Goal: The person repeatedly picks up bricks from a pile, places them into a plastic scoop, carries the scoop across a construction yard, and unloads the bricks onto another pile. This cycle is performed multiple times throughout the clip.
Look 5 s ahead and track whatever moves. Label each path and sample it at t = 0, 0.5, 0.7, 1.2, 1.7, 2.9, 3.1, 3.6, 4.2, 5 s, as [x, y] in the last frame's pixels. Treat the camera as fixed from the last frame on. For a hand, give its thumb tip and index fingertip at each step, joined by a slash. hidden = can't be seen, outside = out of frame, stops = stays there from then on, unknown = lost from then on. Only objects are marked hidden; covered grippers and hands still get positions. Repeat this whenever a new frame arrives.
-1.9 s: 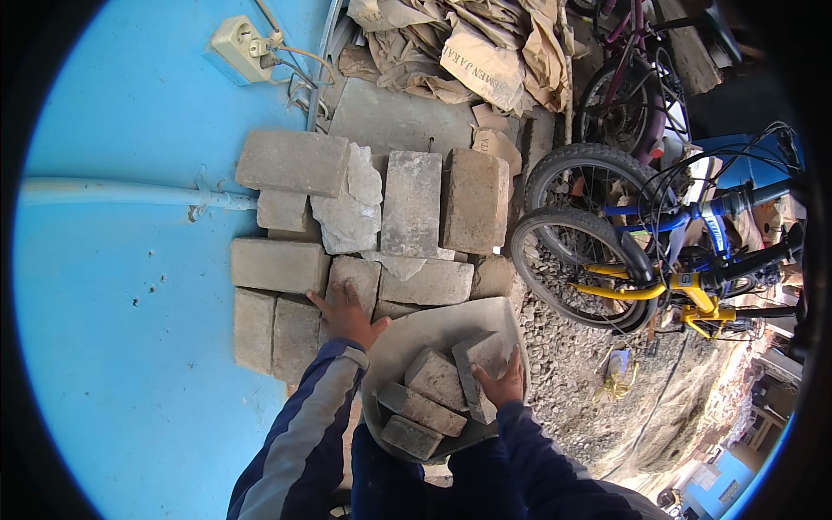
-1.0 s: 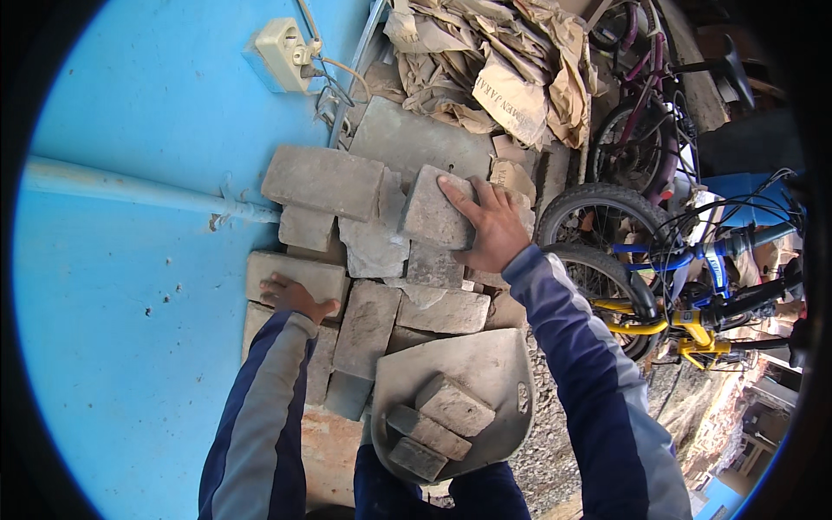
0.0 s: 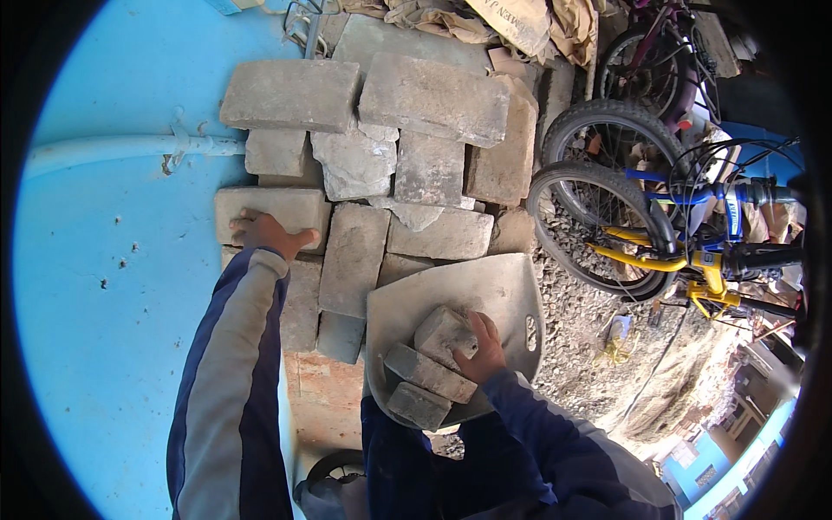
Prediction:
rough chipped grey brick: [419, 406] [418, 406] [423, 404] [429, 218] [415, 159] stops
grey concrete brick: [446, 337] [446, 337] [446, 337] [446, 337] [446, 336] [451, 344] [456, 351] [372, 305] [242, 180] [247, 170]
grey concrete brick: [430, 373] [430, 373] [430, 373] [430, 373] [430, 373] [430, 373] [430, 373] [430, 373] [430, 373] [435, 342]
left hand: [312, 235]/[237, 210] [312, 235]/[240, 209] [312, 236]/[238, 211] [313, 237]/[240, 214] [314, 240]/[241, 213] [319, 234]/[246, 209] [319, 231]/[247, 208] [296, 307]/[278, 286] [268, 228]/[228, 195] [267, 222]/[222, 180]
right hand: [455, 355]/[470, 314] [419, 433]/[437, 391] [429, 429]/[441, 392] [478, 235]/[475, 223] [457, 360]/[478, 311] [456, 359]/[473, 321] [462, 366]/[480, 337] [410, 295]/[422, 256] [428, 314]/[458, 275] [438, 366]/[469, 311]

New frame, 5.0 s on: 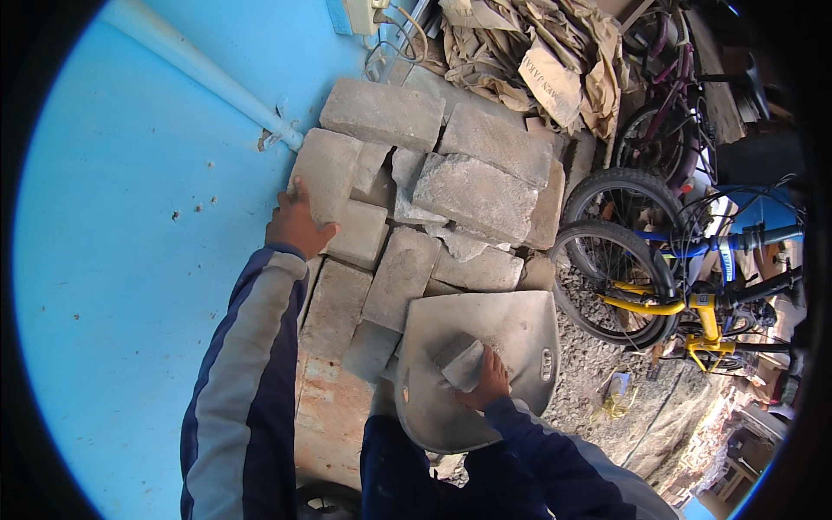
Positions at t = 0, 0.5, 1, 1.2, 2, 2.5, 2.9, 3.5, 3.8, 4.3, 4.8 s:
grey plastic scoop: [477, 367] [477, 367] [477, 367] [474, 364] [463, 361] [462, 365] [521, 413] [545, 466] [603, 481] [647, 471] [633, 498]
grey concrete brick: [463, 364] [383, 263] [384, 197] [393, 198] [396, 193] [384, 191] [413, 233] hidden hidden hidden hidden
left hand: [330, 227]/[295, 179] [310, 206]/[292, 177] [393, 191]/[350, 157] [397, 195]/[349, 154] [389, 220]/[361, 159] [375, 222]/[363, 161] [479, 399]/[468, 358] [518, 482]/[532, 431] [576, 464]/[581, 446] [657, 457]/[648, 453] [647, 485]/[644, 479]
right hand: [456, 393]/[492, 344] [380, 262]/[418, 223] [480, 366]/[503, 343] [523, 373]/[545, 354] [519, 397]/[549, 376] [527, 410]/[529, 403] [515, 480]/[516, 476] [524, 491]/[513, 482] [587, 514]/[572, 510] outside outside

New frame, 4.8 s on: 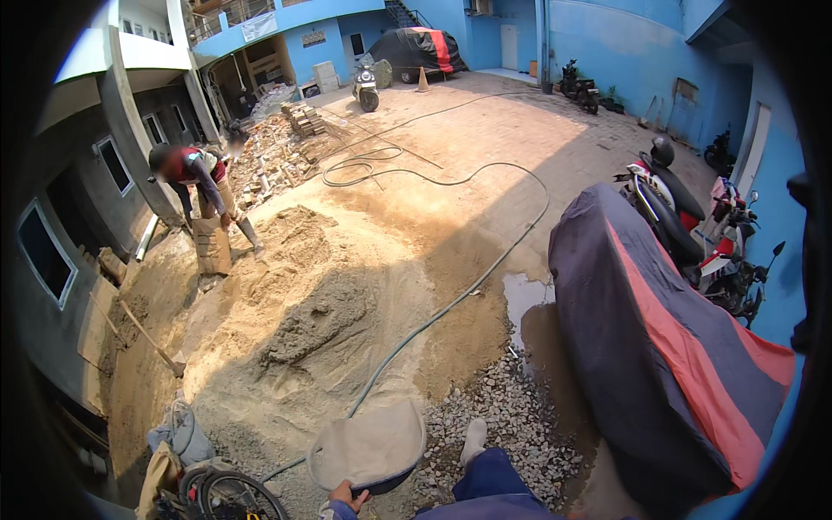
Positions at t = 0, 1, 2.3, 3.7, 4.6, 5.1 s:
grey plastic scoop: [368, 448] [384, 310] [360, 190] [333, 142] [318, 138] [302, 134]
left hand: [349, 483]/[352, 482] [392, 320]/[379, 326] [371, 190]/[364, 193] [339, 141]/[336, 143] [322, 135]/[322, 138] [306, 132]/[305, 134]
right hand: [568, 509]/[569, 512] [509, 261]/[509, 264] [433, 164]/[436, 164] [390, 121]/[392, 123] [347, 112]/[348, 112] [346, 120]/[347, 121]

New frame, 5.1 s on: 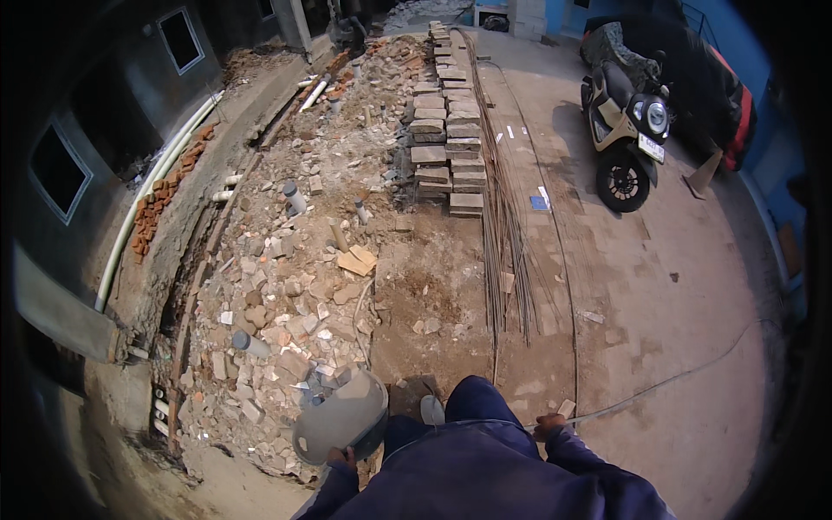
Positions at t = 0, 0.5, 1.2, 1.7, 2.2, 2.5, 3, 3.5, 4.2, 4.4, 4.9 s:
grey plastic scoop: [341, 419] [353, 297] [398, 197] [437, 237] [442, 226] stops
grey concrete brick: [429, 155] [429, 155] [429, 155] [429, 155] [429, 155] [429, 154] [438, 180] [451, 183] stops
grey concrete brick: hidden hidden [433, 173] [433, 173] [433, 173] [433, 173] [433, 173] [433, 173] [430, 156] [430, 156] [431, 182]
left hand: [351, 448]/[344, 454] [345, 324]/[334, 325] [381, 197]/[376, 203] [423, 242]/[418, 247] [439, 225]/[428, 225] [430, 171]/[431, 150] [438, 195]/[424, 180] [443, 219]/[424, 216] [423, 168]/[431, 152] [423, 168]/[429, 153] [433, 192]/[418, 186]
right hand: [534, 433]/[538, 428] [515, 338]/[519, 331] [495, 219]/[496, 221] [491, 198]/[494, 203] [485, 216]/[491, 221] [479, 210]/[484, 213] [461, 213]/[463, 218] stops

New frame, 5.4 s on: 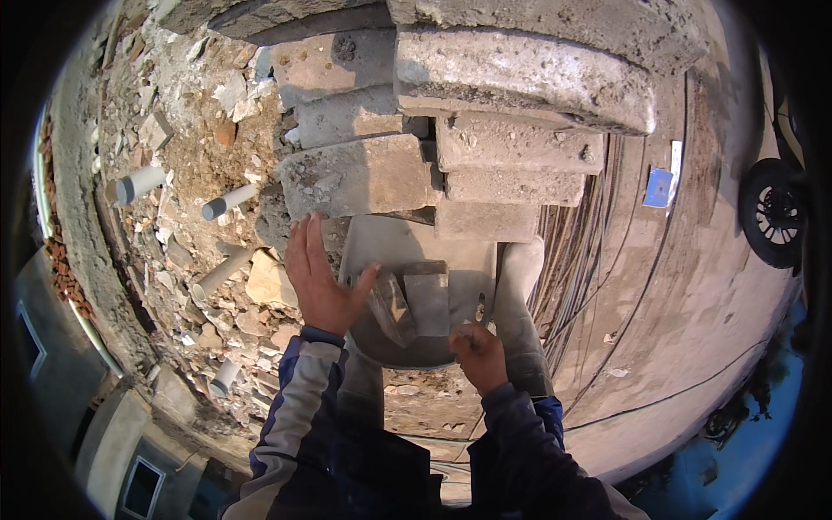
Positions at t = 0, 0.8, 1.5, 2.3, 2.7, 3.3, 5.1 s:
grey concrete brick: [355, 177] [431, 314] [465, 299] stops
grey concrete brick: hidden [375, 175] [372, 183] [414, 318] [418, 299] stops
rough mortar-crusted brick: [553, 23] [553, 23] [553, 23] [553, 23] [553, 23] outside [366, 315]
left hand: [372, 267]/[318, 221] [447, 335]/[396, 303] [351, 177]/[324, 178] [407, 295]/[395, 260] [453, 88]/outside [481, 36]/outside [421, 233]/[376, 164]
right hand: [453, 338]/[452, 337] [474, 325]/[473, 325] [472, 328]/[470, 329] [475, 323]/[472, 324] [477, 317]/[474, 320] [481, 308]/[478, 307] [484, 324]/[480, 325]

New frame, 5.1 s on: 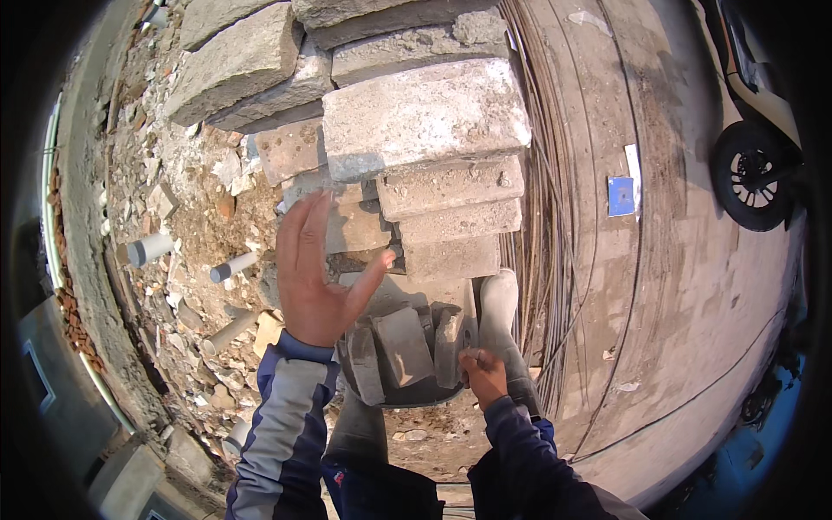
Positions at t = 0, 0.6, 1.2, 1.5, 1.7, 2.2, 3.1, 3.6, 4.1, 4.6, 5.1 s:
grey plastic scoop: [406, 338] [406, 338] [406, 338] [406, 338] [404, 334] [403, 333] [398, 338] [384, 413] hidden outside outside
grey concrete brick: [447, 344] [447, 344] [447, 344] [447, 344] [447, 344] [447, 344] [445, 350] [483, 480] hidden outside outside
grey concrete brick: [403, 346] [403, 346] [403, 346] [403, 346] [403, 346] [403, 346] [399, 337] [371, 461] hidden hidden hidden
white-stained concrete brick: [426, 117] [425, 243] [441, 374] [428, 377] [428, 377] [428, 377] [414, 393] outside outside hidden outside
left hand: [375, 271]/[333, 221] [422, 307]/[377, 220] [427, 403]/[404, 388] [337, 355]/[332, 352] [322, 331]/[325, 338] [317, 321]/[344, 325] [312, 341]/[343, 338] [258, 432]/[283, 425] unknown
right hand: [462, 354]/[460, 355] [482, 345]/[478, 347] [443, 372]/[449, 366] [475, 359]/[476, 357] [481, 352]/[488, 352] [483, 344]/[484, 346] [461, 352]/[457, 360] [489, 436]/[484, 441] outside outside outside

